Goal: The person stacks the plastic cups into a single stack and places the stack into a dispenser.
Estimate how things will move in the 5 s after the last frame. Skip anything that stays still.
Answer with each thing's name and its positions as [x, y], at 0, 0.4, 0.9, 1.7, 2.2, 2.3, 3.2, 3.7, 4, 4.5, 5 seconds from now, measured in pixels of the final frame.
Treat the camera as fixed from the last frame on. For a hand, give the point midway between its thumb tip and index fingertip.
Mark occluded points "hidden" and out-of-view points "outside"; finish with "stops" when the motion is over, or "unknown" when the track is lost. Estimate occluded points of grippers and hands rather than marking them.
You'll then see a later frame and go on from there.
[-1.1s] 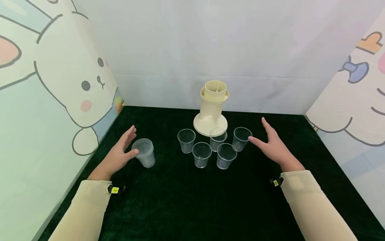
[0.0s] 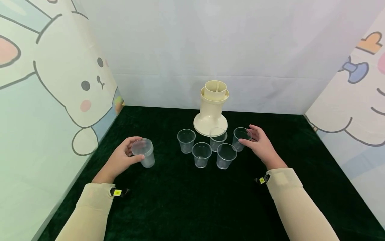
clear plastic cup: [241, 139] [241, 139] [241, 139] [243, 129] [239, 113] [235, 112] [178, 123] [156, 128] [140, 131] [139, 137] [142, 145]
right hand: [247, 131] [245, 133] [245, 134] [249, 123] [243, 106] [238, 105] [180, 116] [154, 122] [138, 124] [135, 131] [139, 139]

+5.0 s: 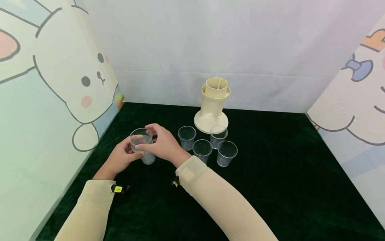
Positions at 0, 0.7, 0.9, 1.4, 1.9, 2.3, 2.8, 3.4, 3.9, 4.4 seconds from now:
right hand: [139, 136] [142, 141] [143, 141] [152, 137] [170, 137] [192, 136] [221, 137] [232, 140] [232, 142] [228, 145]

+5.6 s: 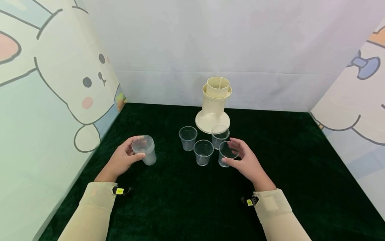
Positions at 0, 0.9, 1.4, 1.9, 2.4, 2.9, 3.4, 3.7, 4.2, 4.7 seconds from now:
clear plastic cup: [227, 153] [227, 153] [228, 152] [230, 150] [229, 145] [222, 141] [211, 136] [202, 133] [184, 134] [164, 130]
right hand: [228, 149] [227, 148] [229, 147] [231, 145] [231, 139] [224, 136] [212, 130] [202, 127] [182, 127] [161, 124]

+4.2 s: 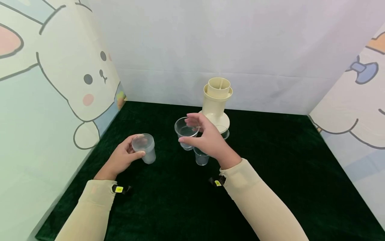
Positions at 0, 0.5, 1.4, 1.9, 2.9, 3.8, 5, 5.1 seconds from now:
clear plastic cup: [187, 132] [167, 128] [143, 126] [139, 131] [142, 141] [144, 144] stops
right hand: [183, 126] [162, 122] [137, 119] [132, 123] [135, 135] [143, 138] [182, 125] [189, 124]

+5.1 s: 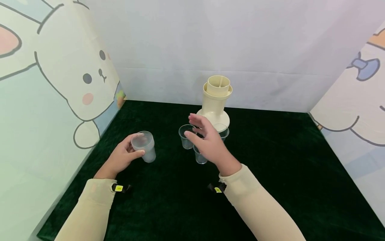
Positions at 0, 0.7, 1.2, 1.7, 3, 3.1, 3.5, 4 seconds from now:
right hand: [188, 123] [223, 118] [227, 121] [223, 129] [224, 130] [224, 130] [225, 126] [224, 118]

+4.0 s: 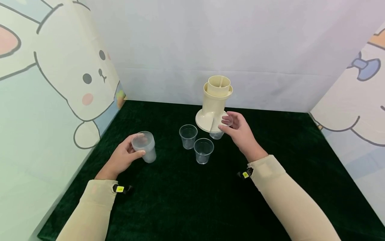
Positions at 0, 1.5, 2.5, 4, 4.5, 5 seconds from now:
clear plastic cup: [220, 127] [164, 120] [139, 126] [143, 138] [143, 142] [144, 143]
right hand: [224, 118] [161, 112] [136, 119] [141, 133] [142, 136] [144, 137]

